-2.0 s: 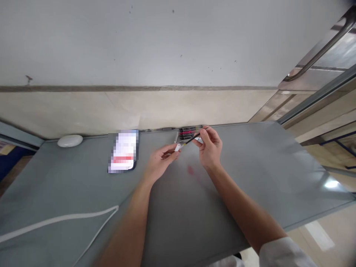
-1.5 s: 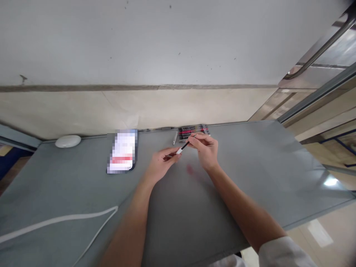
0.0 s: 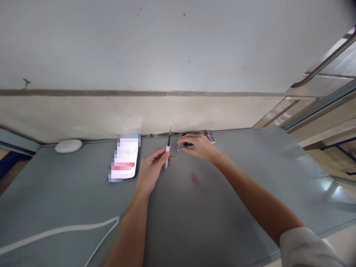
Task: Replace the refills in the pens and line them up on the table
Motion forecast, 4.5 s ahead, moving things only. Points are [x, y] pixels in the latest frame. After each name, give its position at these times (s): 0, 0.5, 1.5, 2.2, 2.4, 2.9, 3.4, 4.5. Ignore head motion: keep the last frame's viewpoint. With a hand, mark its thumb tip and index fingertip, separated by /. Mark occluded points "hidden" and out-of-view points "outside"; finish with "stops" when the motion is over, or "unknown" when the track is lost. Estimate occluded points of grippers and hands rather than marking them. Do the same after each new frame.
white pen barrel: [167, 156] [163, 154] [169, 160] [168, 161] [169, 161] [172, 161] [171, 162] [181, 157]
black pen refill: [169, 139] [162, 138] [166, 142] [180, 146] [181, 149] [182, 153] [182, 154] [187, 153]
gray pen grip with metal tip: [179, 147] [177, 147] [191, 157] [197, 151] [199, 147] [202, 143] [201, 144] [193, 150]
left hand: [169, 153]/[170, 150] [165, 150]/[166, 147] [170, 154]/[169, 146] [179, 155]/[180, 149] [179, 157]/[180, 152] [178, 161]/[182, 158] [179, 162]/[182, 160] [185, 158]/[181, 165]
right hand: [183, 148]/[177, 145] [180, 145]/[178, 150] [191, 152]/[191, 148] [196, 147]/[198, 144] [201, 143]/[203, 141] [206, 140]/[209, 139] [204, 142]/[207, 140] [194, 147]/[196, 144]

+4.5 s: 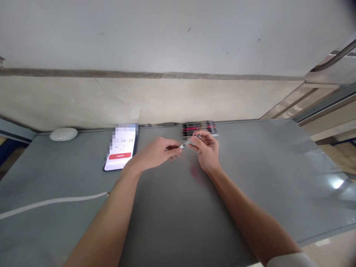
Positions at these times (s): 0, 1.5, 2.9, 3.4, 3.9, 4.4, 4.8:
white pen barrel: [179, 148] [181, 156] [185, 150] [181, 153] [183, 156] [184, 149] [176, 156]
left hand: [183, 150]/[179, 157] [190, 153]/[186, 164] [192, 152]/[189, 154] [187, 149]/[187, 156] [188, 152]/[187, 162] [187, 149]/[186, 155] [183, 153]/[182, 164]
right hand: [193, 138]/[196, 135] [200, 138]/[203, 137] [199, 137]/[205, 135] [199, 135]/[202, 132] [200, 138]/[204, 137] [198, 135]/[201, 134] [192, 138]/[197, 136]

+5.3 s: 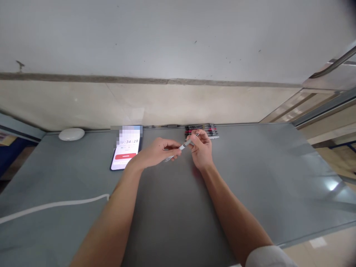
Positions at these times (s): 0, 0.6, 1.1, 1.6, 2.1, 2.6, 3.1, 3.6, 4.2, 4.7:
white pen barrel: [176, 153] [180, 160] [178, 154] [180, 159] [180, 154] [180, 156] [180, 153] [182, 158] [181, 153] [182, 157]
left hand: [182, 151]/[181, 157] [187, 156]/[186, 166] [184, 152]/[182, 158] [188, 156]/[186, 166] [186, 153]/[186, 156] [184, 151]/[187, 159] [185, 152]/[185, 154] [187, 155]/[187, 163] [186, 151]/[187, 155] [187, 155]/[189, 162]

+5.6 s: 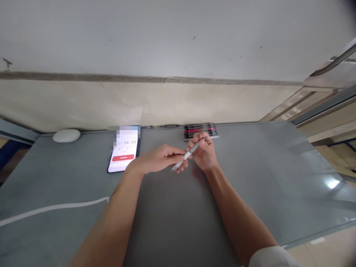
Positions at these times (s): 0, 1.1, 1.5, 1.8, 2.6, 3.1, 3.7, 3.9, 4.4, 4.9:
white pen barrel: [182, 161] [184, 160] [184, 148] [182, 154] [185, 153] [185, 160] [184, 154] [184, 155] [185, 156] [185, 158]
gray pen grip with metal tip: [195, 147] [198, 147] [194, 140] [194, 141] [197, 140] [197, 145] [196, 141] [196, 143] stops
left hand: [187, 158]/[187, 169] [190, 157]/[189, 169] [187, 150]/[186, 152] [187, 151]/[186, 160] [189, 152]/[189, 157] [188, 156]/[189, 168] [188, 153]/[185, 161] [188, 154]/[187, 164] [189, 154]/[187, 163] [190, 156]/[189, 166]
right hand: [200, 142]/[201, 140] [203, 141]/[203, 141] [198, 134]/[201, 134] [197, 137]/[200, 134] [199, 134]/[202, 133] [201, 139]/[202, 137] [200, 135]/[202, 134] [200, 138]/[201, 136] stops

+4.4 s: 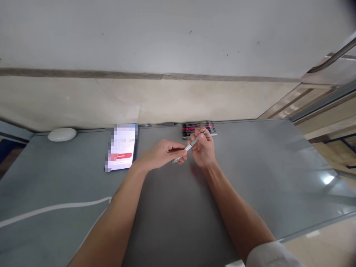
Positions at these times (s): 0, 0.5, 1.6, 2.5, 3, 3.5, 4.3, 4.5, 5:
white pen barrel: [183, 154] [183, 156] [178, 140] [208, 148] [205, 145] [203, 144] stops
gray pen grip with metal tip: [195, 141] [195, 143] [156, 129] [192, 152] [189, 147] [187, 146] stops
left hand: [187, 152]/[185, 161] [188, 153]/[187, 163] [180, 139]/[177, 138] [177, 150]/[176, 140] [179, 153]/[174, 139] stops
right hand: [198, 135]/[200, 135] [199, 136]/[200, 136] [190, 150]/[187, 145] [225, 140]/[219, 145] [223, 140]/[216, 148] [222, 138]/[214, 146] [216, 139]/[212, 148] [218, 137]/[212, 147] [219, 136]/[211, 148]

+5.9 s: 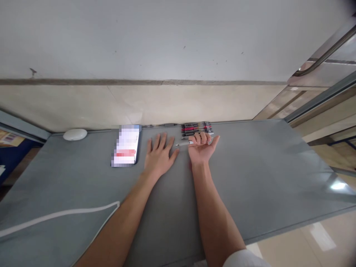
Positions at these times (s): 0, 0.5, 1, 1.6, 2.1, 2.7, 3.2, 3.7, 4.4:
white pen barrel: [197, 142] [195, 145] [200, 141] [201, 139] [202, 138] [203, 138] [207, 137] stops
gray pen grip with metal tip: [183, 144] [180, 150] [185, 146] [181, 150] [189, 139] [189, 139] hidden hidden hidden
left hand: [177, 150]/[173, 138] [179, 154]/[177, 141] [178, 151]/[178, 148] [177, 152]/[179, 148] [175, 151]/[174, 142] [175, 151]/[174, 142] [175, 151]/[173, 141] [170, 141]/[170, 134] [164, 129]/[166, 126]
right hand: [220, 135]/[208, 143] [220, 136]/[206, 146] [216, 131]/[202, 136] [188, 150]/[182, 149] [201, 139]/[193, 138] [199, 141]/[190, 140] [180, 149]/[177, 142] [182, 148]/[178, 143] [184, 146]/[178, 142]

